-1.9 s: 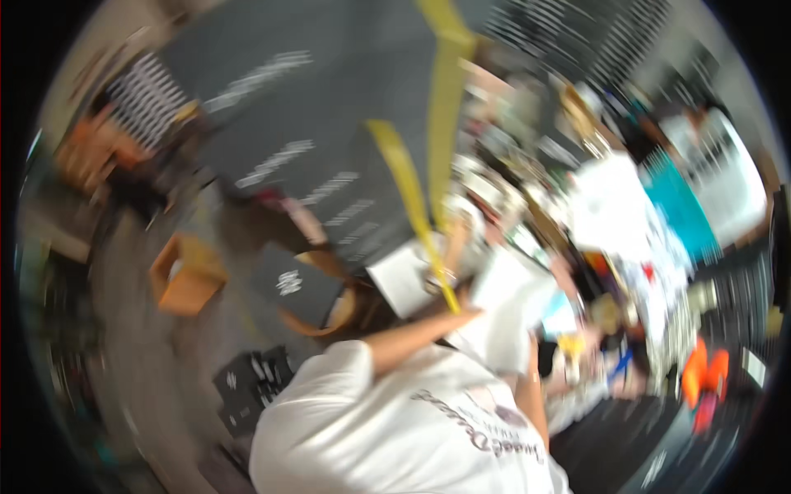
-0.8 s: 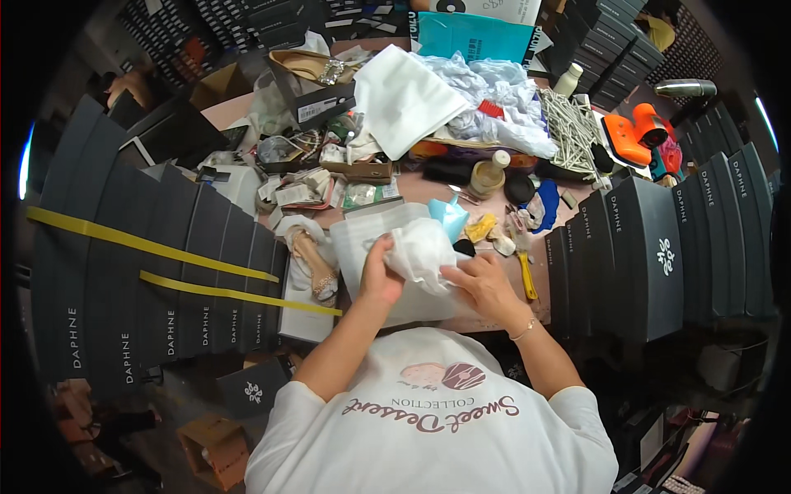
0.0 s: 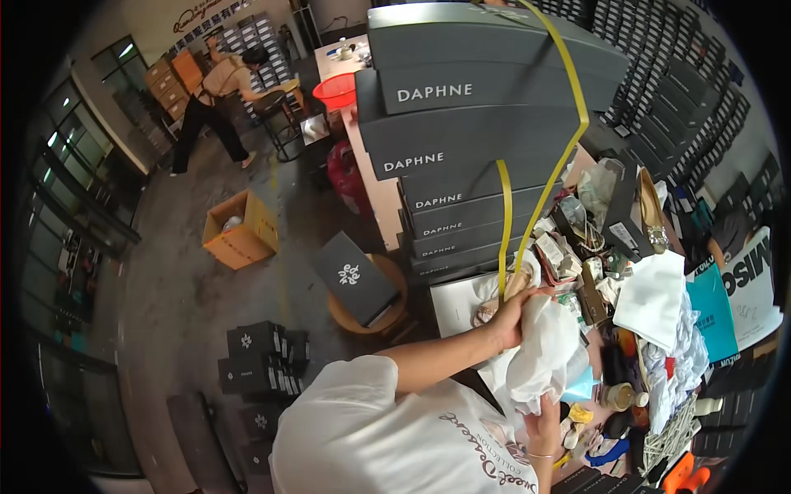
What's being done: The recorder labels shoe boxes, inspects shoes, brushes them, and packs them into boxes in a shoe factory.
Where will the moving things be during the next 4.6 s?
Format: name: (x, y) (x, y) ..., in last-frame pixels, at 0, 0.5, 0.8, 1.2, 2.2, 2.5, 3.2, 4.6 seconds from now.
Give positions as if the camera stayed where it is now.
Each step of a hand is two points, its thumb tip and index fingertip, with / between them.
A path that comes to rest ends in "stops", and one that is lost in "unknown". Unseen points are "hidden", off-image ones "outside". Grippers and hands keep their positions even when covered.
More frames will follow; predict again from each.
rose-gold block-heel sandal: hidden hidden hidden hidden hidden hidden (611, 391) (526, 361)
white shoe dust bag: (543, 350) (573, 340) (554, 349) (517, 348) (533, 360) (536, 361) (550, 344) (546, 371)
left hand: (535, 287)/(552, 291) (539, 370)/(547, 360) (511, 335)/(526, 338) (511, 325)/(527, 335) (510, 309)/(519, 321) (518, 303)/(527, 321) (556, 322)/(557, 319) (532, 361)/(540, 359)
right hand: (546, 395)/(545, 376) (535, 385)/(546, 371) (553, 371)/(556, 365) (549, 400)/(552, 392) (550, 391)/(579, 378) (558, 401)/(569, 394) (613, 430)/(608, 424) (571, 415)/(574, 406)

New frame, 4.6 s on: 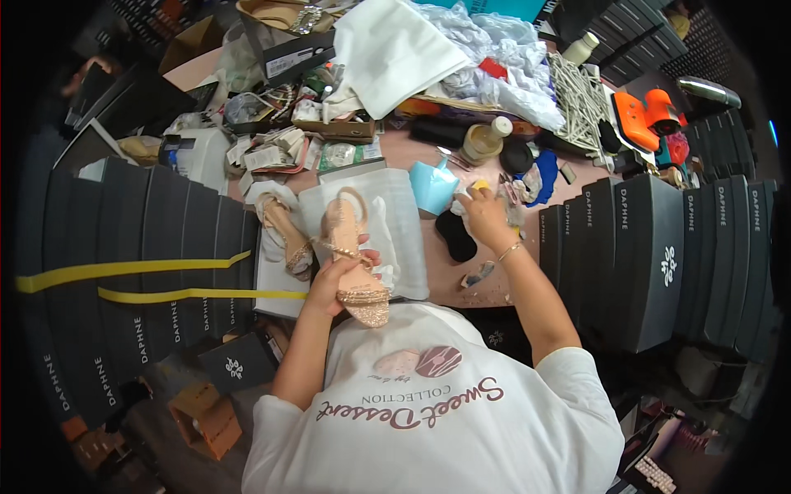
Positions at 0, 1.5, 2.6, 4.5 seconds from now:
rose-gold block-heel sandal: (355, 262) (361, 274) (361, 236) (345, 217)
left hand: (356, 259)/(366, 238) (368, 278)/(384, 271) (351, 241)/(371, 236) (300, 246)/(328, 175)
right hand: (466, 212)/(458, 203) (373, 334)/(373, 297) (440, 210)/(432, 191) (368, 260)/(337, 275)

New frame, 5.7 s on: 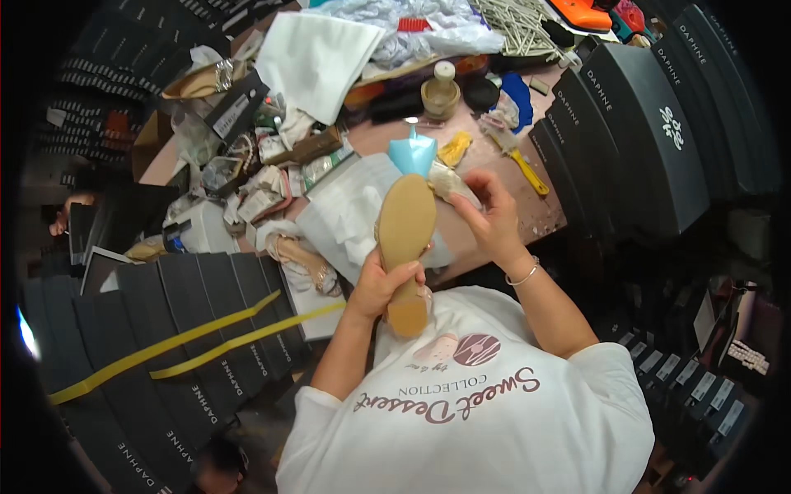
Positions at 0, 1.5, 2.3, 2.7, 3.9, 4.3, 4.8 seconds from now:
rose-gold block-heel sandal: (405, 253) (411, 188) (388, 192) (381, 221) (416, 242) (423, 251) (364, 250)
small pale rubber cleaning pad: (449, 184) (480, 131) (458, 73) (506, 128) (405, 247) (406, 158) (412, 148)
left hand: (417, 263)/(421, 237) (423, 237)/(421, 223) (434, 210)/(427, 200) (424, 219)/(420, 207) (440, 250)/(434, 240) (444, 259)/(438, 246) (401, 241)/(394, 230)
right hand: (453, 199)/(464, 185) (477, 120)/(467, 115) (462, 83)/(453, 60) (512, 118)/(501, 114) (418, 229)/(422, 226) (419, 221)/(423, 215) (412, 154)/(421, 158)

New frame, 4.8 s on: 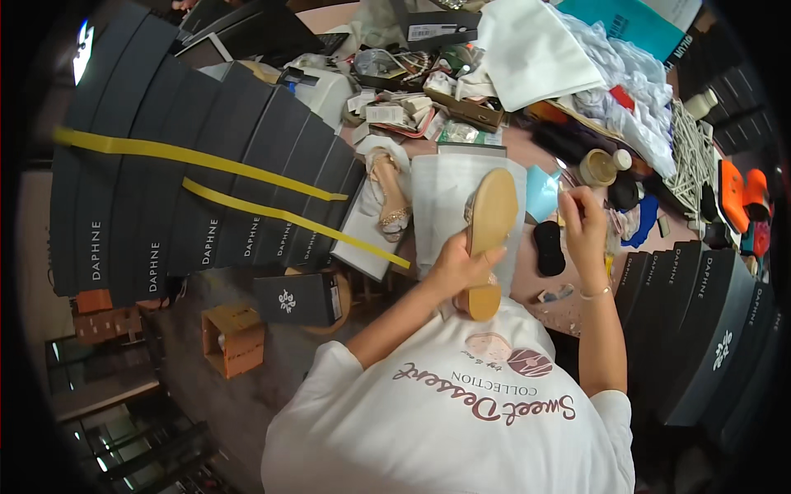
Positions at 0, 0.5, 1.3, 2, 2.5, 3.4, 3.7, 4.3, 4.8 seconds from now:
rose-gold block-heel sandal: (487, 243) (482, 228) stops
rose-gold block-heel sandal: (391, 194) (381, 187) (445, 221) (490, 240) (437, 239) (488, 248) (499, 259) (495, 248) (470, 202)
small pale rubber cleaning pad: (565, 194) (539, 236) (441, 263) (549, 196) hidden hidden hidden hidden hidden
left hand: (493, 251)/(493, 237) (396, 190)/(368, 175) (425, 207)/(458, 208) (465, 211)/(497, 240) (433, 257)/(463, 231) (484, 250)/(494, 241) (490, 266)/(499, 258) (482, 248)/(490, 242) (449, 192)/(474, 196)
right hand: (558, 196)/(560, 204) (540, 235)/(542, 242) (452, 255)/(453, 252) (533, 227)/(540, 226) (556, 212)/(539, 199) (511, 220)/(518, 182) (510, 245)/(517, 217) (501, 208)/(513, 169) (523, 248)/(527, 220)

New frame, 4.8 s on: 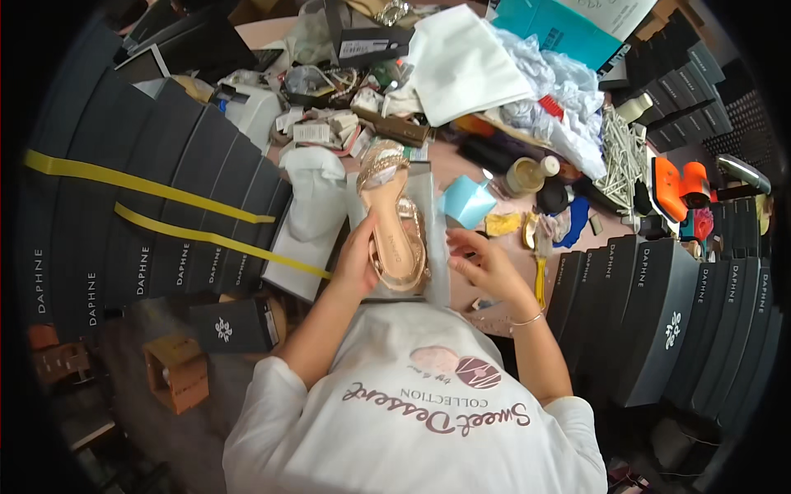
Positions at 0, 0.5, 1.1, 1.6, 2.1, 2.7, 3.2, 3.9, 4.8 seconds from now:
rose-gold block-heel sandal: (391, 220) (379, 213) (404, 224) (400, 205) (441, 222) (483, 205) (487, 327) (425, 335) hidden
white shoe dust bag: (315, 190) (315, 190) (315, 190) (315, 190) (310, 184) (367, 180) (396, 220) (380, 300) (484, 360)
left hand: (370, 211)/(395, 213) (363, 209)/(389, 211) (407, 242)/(416, 230) (427, 237)/(418, 214) (300, 170)/(300, 154) (345, 188)/(335, 180) (392, 223)/(391, 219) (382, 314)/(385, 304) (504, 401)/(512, 402)
right hand: (447, 259)/(449, 232) (459, 254)/(432, 250) (435, 264)/(448, 231) (432, 259)/(438, 211) (450, 253)/(438, 236) (505, 263)/(490, 206) (513, 356)/(485, 306) (439, 327)/(412, 317) (508, 334)/(486, 317)

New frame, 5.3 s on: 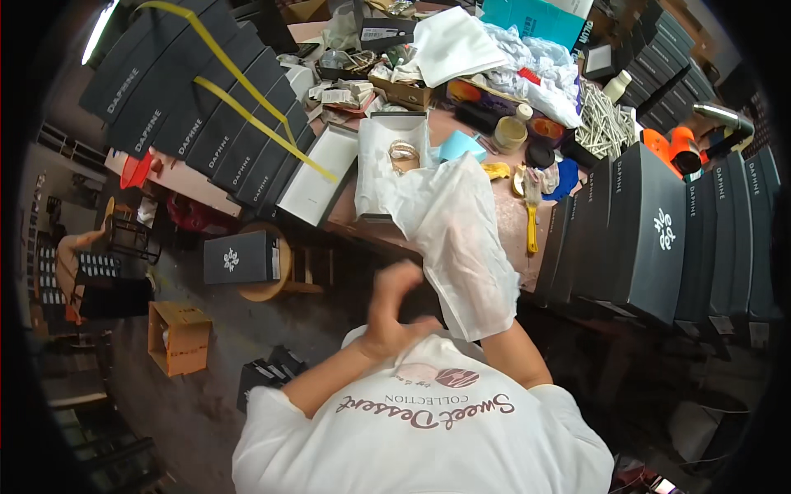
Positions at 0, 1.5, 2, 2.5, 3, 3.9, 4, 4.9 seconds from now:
rose-gold block-heel sandal: (403, 158) (404, 187) (349, 152) (366, 139) (408, 174) (413, 179) (413, 180) (396, 190)
white shoe dust bag: hidden (385, 185) (339, 138) (339, 142) (367, 147) (372, 163) (372, 163) (370, 251)
white shoe dust bag: (460, 245) (501, 186) (528, 152) hidden hidden hidden hidden (382, 136)
left hand: (436, 315)/(429, 276) (409, 197)/(399, 196) (335, 148)/(351, 153) (363, 156)/(360, 148) (343, 121)/(363, 123) (340, 166)/(334, 161) (338, 171)/(328, 162) (388, 217)/(387, 190)
right hand: (444, 225)/(430, 212) (498, 205)/(497, 201) (512, 170)/(499, 166) (391, 166)/(409, 145) (405, 191)/(424, 170) (411, 179)/(424, 158) (411, 200)/(421, 176) (376, 214)/(376, 210)

